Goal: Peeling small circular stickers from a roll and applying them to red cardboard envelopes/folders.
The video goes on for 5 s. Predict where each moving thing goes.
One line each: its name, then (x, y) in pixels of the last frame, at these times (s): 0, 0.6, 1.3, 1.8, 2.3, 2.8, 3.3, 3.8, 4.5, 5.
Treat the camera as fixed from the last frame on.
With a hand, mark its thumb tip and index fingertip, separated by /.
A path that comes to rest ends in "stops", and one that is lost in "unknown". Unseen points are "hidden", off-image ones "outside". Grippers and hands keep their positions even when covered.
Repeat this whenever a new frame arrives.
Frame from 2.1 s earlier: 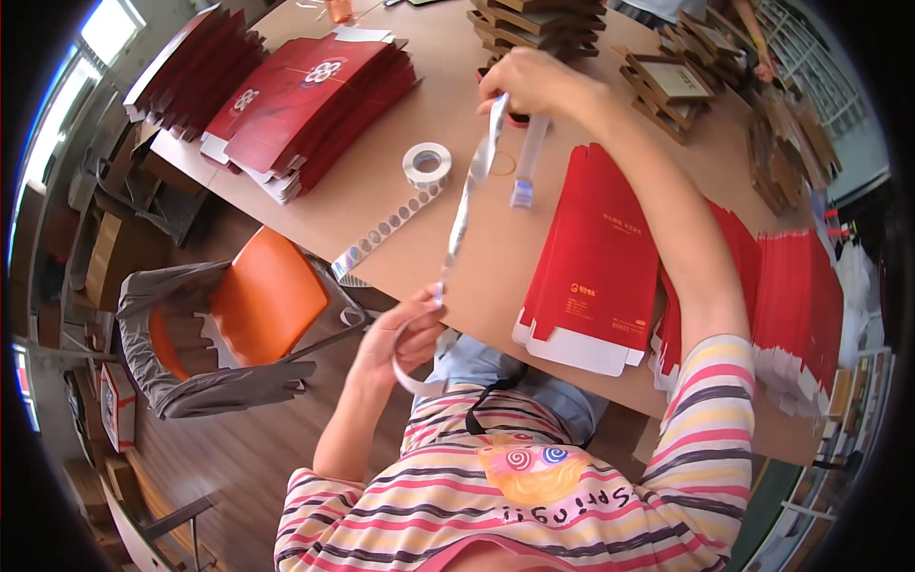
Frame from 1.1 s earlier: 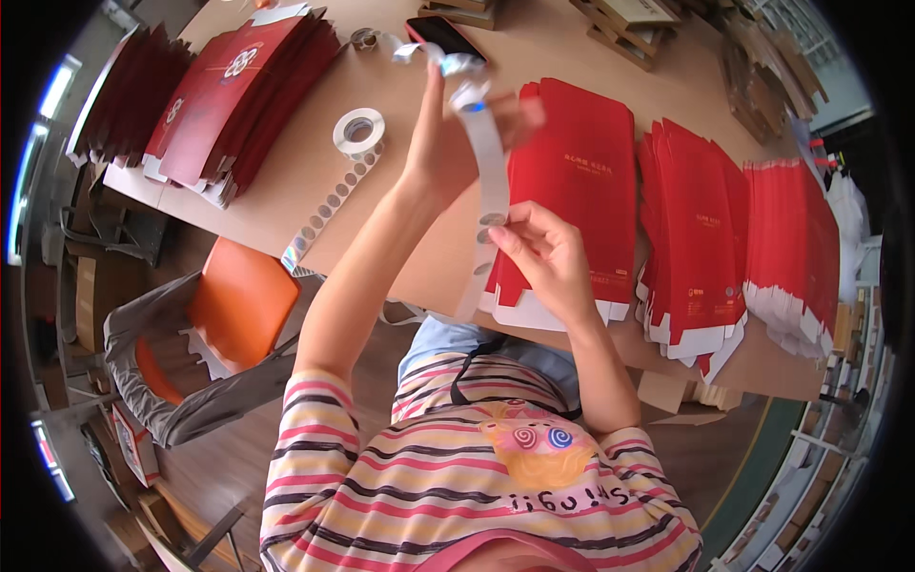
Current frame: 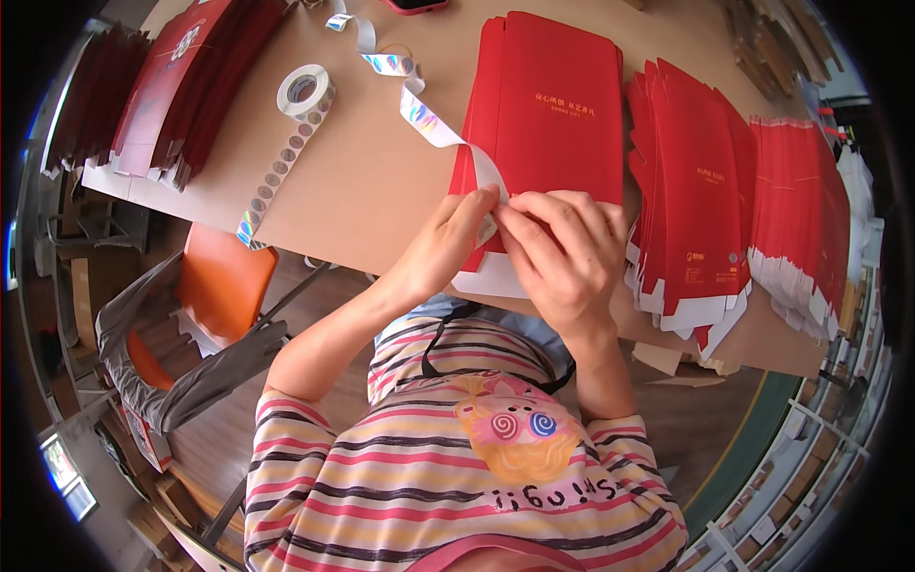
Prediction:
holographic sticker strip: (425, 123) (433, 112) (437, 121) (431, 110) (450, 87) (437, 100) (438, 99) (440, 101) (440, 118) (439, 115)
flat red cardboard envelope: (555, 140) (555, 140) (555, 140) (553, 153) (686, 184) stops
round holographic sticker: hidden (626, 210) (604, 216) (605, 214) (740, 246) (724, 236) stops
round holographic sticker: hidden hidden hidden hidden (499, 198) (511, 208) (523, 219) (534, 230) (607, 218) (608, 217)
left hand: (490, 180)/(500, 224) (496, 188)/(527, 221) (497, 207)/(524, 229) (469, 164)/(515, 183) (473, 128)/(547, 180) (514, 162)/(534, 216) (527, 177)/(538, 208) (518, 170)/(544, 200) (523, 217)/(528, 224) (517, 212)/(528, 221)
right hand: (518, 221)/(513, 207) (626, 212)/(624, 212) (602, 215)/(610, 219) (608, 216)/(623, 229) (743, 241)/(741, 234) (538, 211)/(543, 197) (540, 209)/(546, 201) (551, 225)/(560, 223) (611, 214)/(620, 216) (623, 209)/(646, 209)

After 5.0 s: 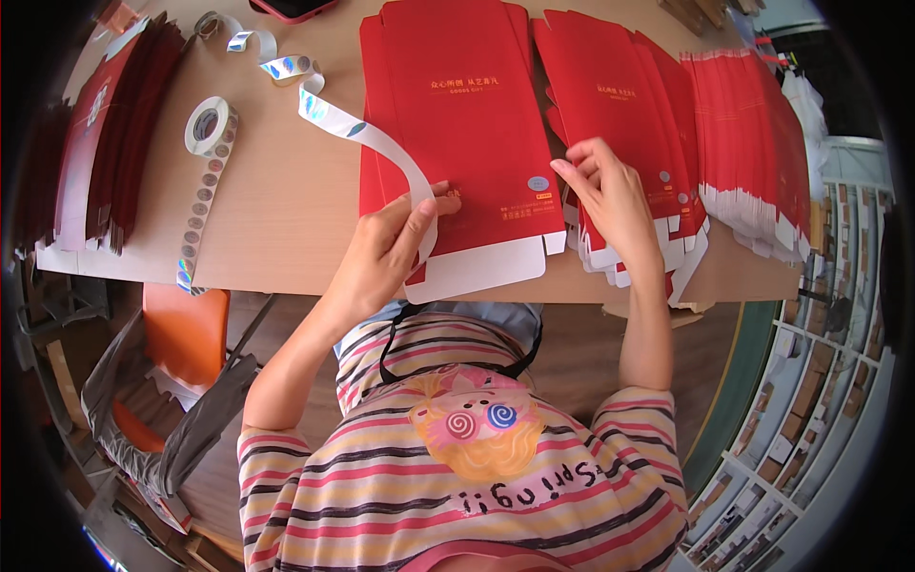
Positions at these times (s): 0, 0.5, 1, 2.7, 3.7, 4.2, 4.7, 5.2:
holographic sticker strip: (333, 120) (302, 98) (328, 92) (329, 110) (327, 111) (332, 103) (329, 111) (344, 152)
flat red cardboard envelope: (466, 134) (579, 134) (632, 139) (632, 139) (632, 139) (632, 139) (632, 139) hidden
flat red cardboard envelope: hidden (458, 133) (458, 133) (458, 133) (458, 133) (473, 129) (457, 118) (631, 143)
round holographic sticker: (538, 183) (667, 175) (676, 197) (676, 197) (676, 197) (676, 197) (676, 197) hidden
round holographic sticker: hidden (362, 223) (429, 221) (521, 183) (519, 183) (526, 185) (506, 186) (589, 193)
left hand: (430, 200)/(450, 206) (336, 126)/(422, 130) (394, 129)/(465, 129) (406, 197)/(444, 211) (394, 190)/(442, 209) (397, 189)/(446, 201) (365, 201)/(407, 199) (450, 274)/(453, 200)
right hand: (551, 171)/(577, 166) (668, 169)/(662, 162) (443, 222)/(438, 197) (520, 180)/(524, 182) (528, 173)/(552, 163) (525, 180)/(549, 184) (513, 185)/(534, 173) (672, 167)/(674, 146)

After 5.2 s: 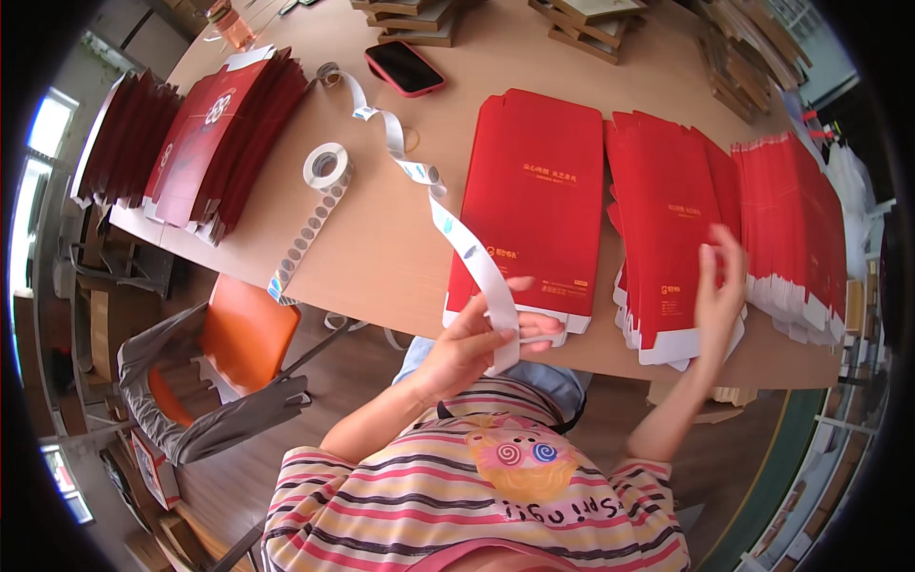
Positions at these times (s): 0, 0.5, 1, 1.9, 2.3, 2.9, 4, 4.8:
holographic sticker strip: (443, 217) (418, 219) (434, 198) (456, 196) (456, 195) (455, 195) (434, 192) (452, 211)
flat red cardboard envelope: (540, 207) (540, 207) (540, 207) (540, 207) (540, 207) (540, 207) (564, 215) (653, 227)
round holographic sticker: (635, 280) (705, 293) (705, 293) (705, 293) (705, 293) (705, 293) hidden hidden
round holographic sticker: hidden (450, 289) (489, 286) (562, 281) (585, 271) (581, 274) (629, 265) (686, 284)
left hand: (510, 330)/(523, 272) (429, 267)/(480, 267) (468, 269)/(488, 297) (483, 269)/(508, 290) (478, 272)/(502, 289) (477, 273)/(501, 287) (462, 266)/(467, 223) (481, 283)/(499, 283)
right hand: (708, 258)/(712, 239) (467, 322)/(480, 279) (490, 289)/(484, 277) (562, 287)/(570, 284) (587, 266)/(593, 270) (581, 271)/(589, 272) (639, 270)/(643, 266) (505, 280)/(507, 270)

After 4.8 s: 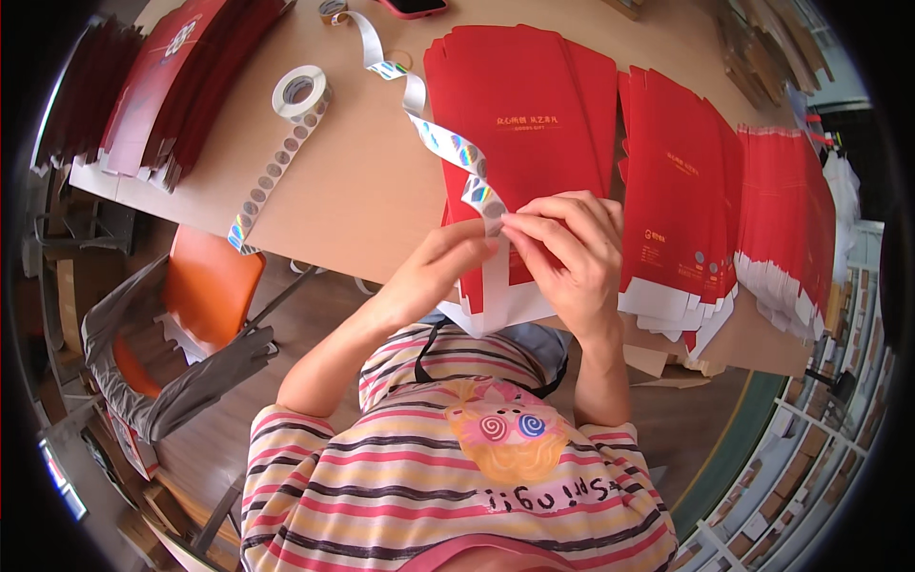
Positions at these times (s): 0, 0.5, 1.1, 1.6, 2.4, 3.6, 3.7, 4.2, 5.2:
holographic sticker strip: (452, 147) (460, 159) (459, 157) (455, 164) stops
round holographic sticker: hidden hidden hidden (603, 207) (709, 280) stops
round holographic sticker: hidden hidden hidden hidden hidden (497, 221) (497, 223) (496, 222) (582, 221)
left hand: (484, 234)/(499, 233) (481, 207)/(485, 251) (490, 208)/(490, 252) (483, 221)/(506, 242) (477, 215)/(504, 236) (480, 223)/(505, 242) (481, 219)/(505, 240) (482, 213)/(500, 251) (478, 212)/(507, 237)
right hand: (513, 231)/(519, 222) (506, 244)/(512, 242) (509, 242)/(506, 233) (610, 202)/(611, 203) (593, 213)/(617, 211) (510, 247)/(505, 232) (510, 248)/(505, 233) (504, 242)/(506, 232) (582, 216)/(582, 220)

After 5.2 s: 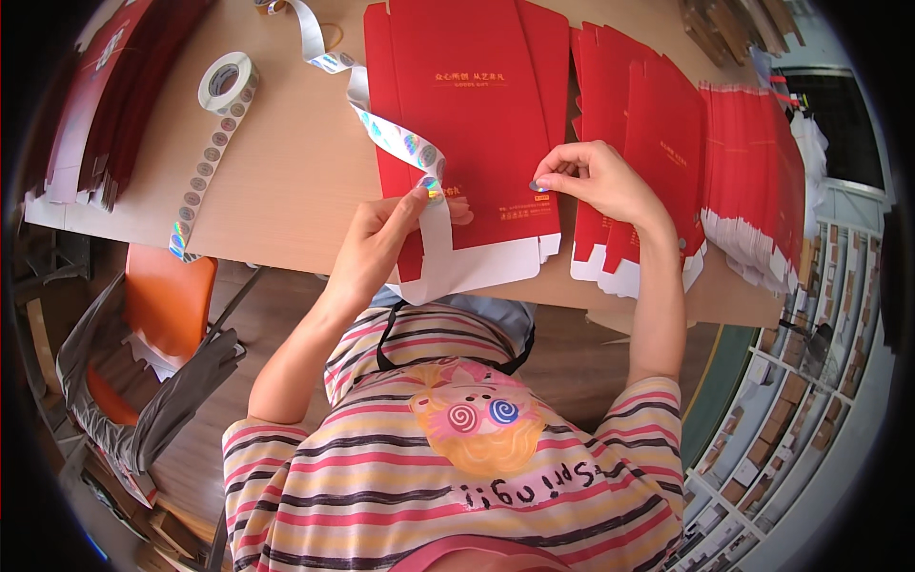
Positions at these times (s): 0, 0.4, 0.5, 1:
left hand: (423, 185)/(458, 209) (425, 186)/(459, 210) (424, 188)/(458, 209) (421, 195)/(444, 190)
right hand: (539, 180)/(540, 184) (532, 184)/(539, 185) (533, 184)/(545, 180) (528, 187)/(568, 168)

